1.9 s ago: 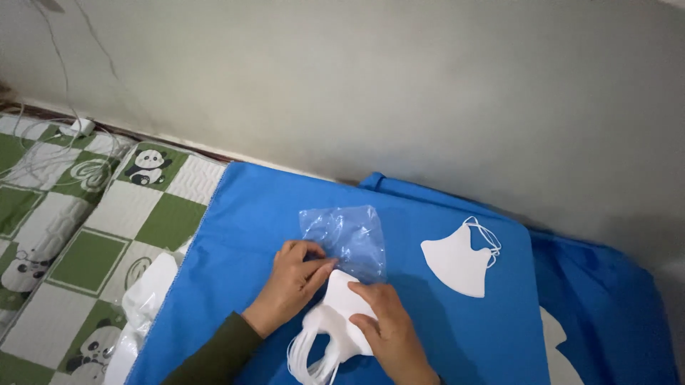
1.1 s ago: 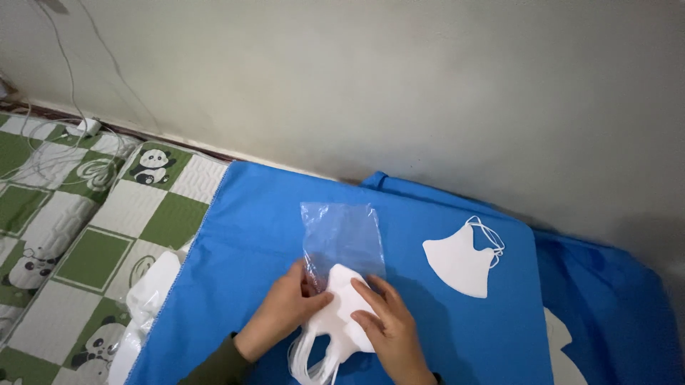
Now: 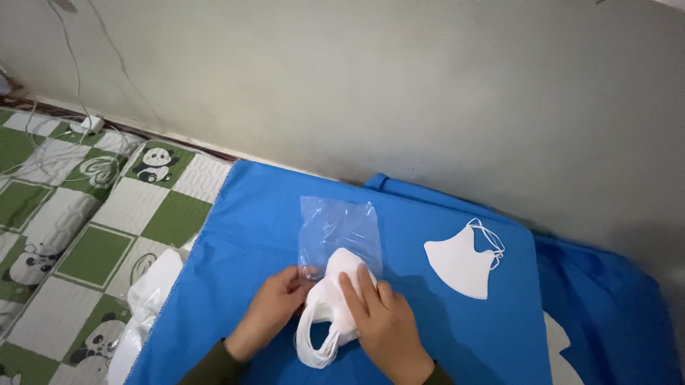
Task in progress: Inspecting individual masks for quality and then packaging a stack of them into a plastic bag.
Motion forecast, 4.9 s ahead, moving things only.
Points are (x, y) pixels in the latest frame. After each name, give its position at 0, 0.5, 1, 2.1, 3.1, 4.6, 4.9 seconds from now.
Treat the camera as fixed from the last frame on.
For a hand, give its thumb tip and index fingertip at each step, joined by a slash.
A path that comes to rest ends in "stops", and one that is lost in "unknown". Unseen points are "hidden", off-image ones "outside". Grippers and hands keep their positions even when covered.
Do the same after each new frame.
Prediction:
clear plastic bag: (340, 240) (330, 241) (327, 247) (329, 272) (339, 285) (343, 280) (343, 280)
small stack of white masks: (338, 294) (339, 282) (337, 277) (332, 269) (345, 276) stops
left hand: (310, 288)/(319, 276) (308, 297)/(317, 283) (312, 314)/(322, 300) (300, 314)/(292, 290) (301, 245)/(296, 230) (335, 344)/(345, 315) (349, 341)/(326, 286)
right hand: (356, 304)/(344, 275) (357, 293)/(324, 266) (346, 289)/(325, 258) (338, 291)/(327, 249) (336, 329)/(361, 288) (352, 351)/(356, 318) (351, 351)/(361, 316)

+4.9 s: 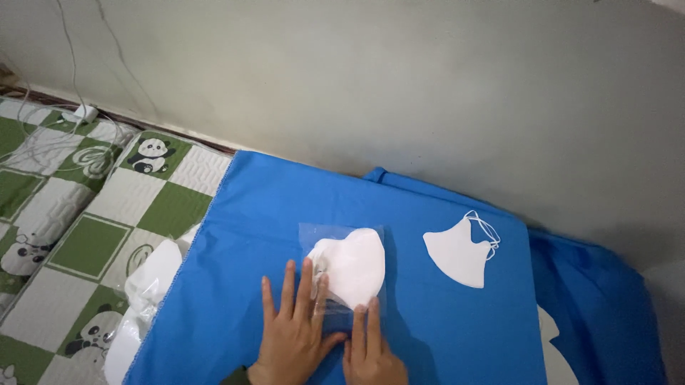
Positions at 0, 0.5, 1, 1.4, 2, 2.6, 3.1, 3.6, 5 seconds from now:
clear plastic bag: (342, 273) (343, 274) (346, 275) (347, 277) (351, 273) (345, 268) (345, 272) (337, 310) (156, 278)
small stack of white masks: (348, 267) (346, 267) (349, 269) (350, 268) (353, 268) (349, 267) (350, 270) (341, 311) (158, 279)
left hand: (349, 333)/(326, 279) (321, 333)/(319, 293) (316, 304)/(322, 286) (322, 317)/(334, 299) (323, 351)/(324, 320) (318, 292)/(310, 288) (323, 294)/(313, 268) (318, 334)/(326, 308) (124, 270)/(112, 263)
right hand: (349, 343)/(360, 309) (346, 355)/(359, 316) (319, 373)/(322, 346) (361, 357)/(356, 344) (380, 334)/(378, 321) (379, 291)/(379, 299) (380, 293)/(384, 299) (381, 327)/(388, 307) unknown

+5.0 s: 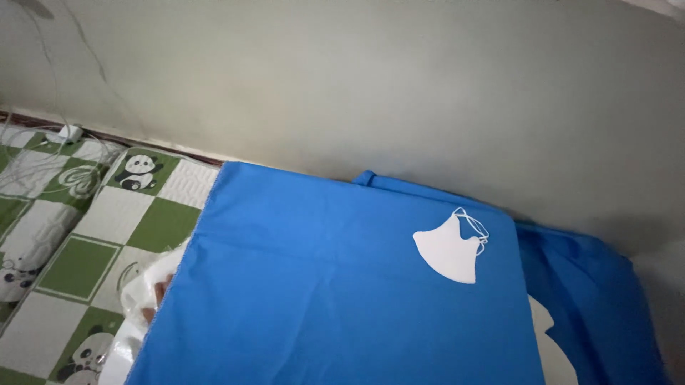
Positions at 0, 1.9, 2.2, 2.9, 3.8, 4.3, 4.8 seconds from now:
large pile of white masks: hidden hidden hidden (615, 384) (465, 279) (473, 274) (473, 274)
left hand: (120, 283)/(107, 277) (126, 325)/(119, 316) (183, 318)/(164, 282) (213, 314)/(195, 278) (225, 315)/(204, 280) (305, 317)/(303, 271) (316, 290)/(325, 264)

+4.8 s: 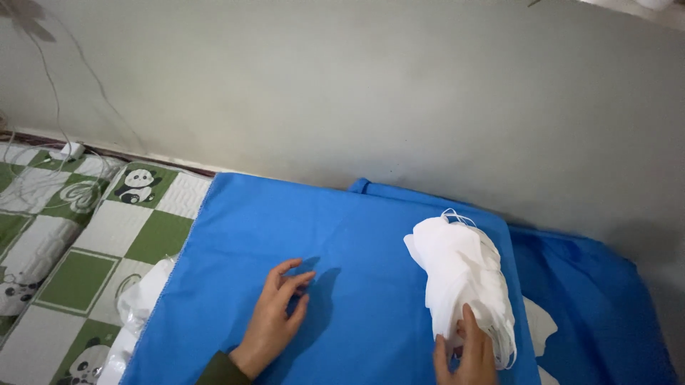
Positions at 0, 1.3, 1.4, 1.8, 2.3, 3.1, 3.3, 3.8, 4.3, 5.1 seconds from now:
white folded face mask: hidden (453, 317) (454, 318) (458, 323) (452, 321) (371, 346) (339, 309) (336, 294) stops
left hand: (306, 302)/(314, 276) (307, 307)/(315, 279) (309, 307)/(315, 281) (309, 306)/(316, 279) (309, 306)/(316, 280) (293, 324)/(324, 274) (300, 312)/(310, 277) (289, 294)/(293, 279) (292, 295)/(293, 281) (292, 295)/(294, 286)
right hand: (436, 342)/(465, 311) (455, 351)/(459, 323) (461, 349)/(465, 325) (470, 347)/(466, 331) (459, 347)/(465, 319) (384, 367)/(376, 346) (367, 320)/(366, 291) (365, 309)/(356, 282) (394, 331)/(395, 304) (427, 344)/(459, 315)

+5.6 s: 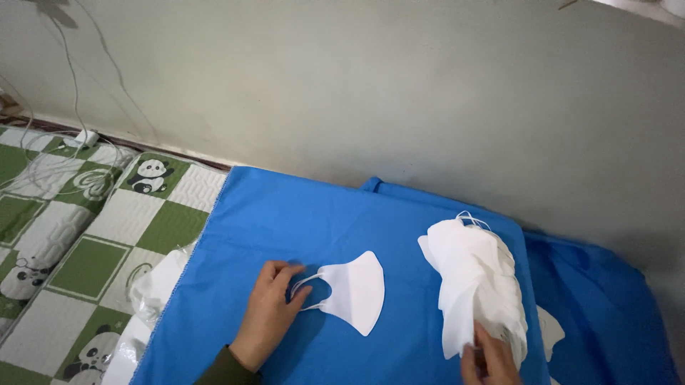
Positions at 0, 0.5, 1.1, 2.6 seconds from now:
white folded face mask: (460, 317) (368, 344) (354, 289) (353, 290)
left hand: (309, 291)/(303, 269) (322, 363)/(343, 289) (305, 286)/(310, 269) (309, 299)/(303, 274)
right hand: (463, 353)/(472, 331) (395, 366)/(399, 328) (376, 310)/(384, 282) (427, 336)/(479, 313)

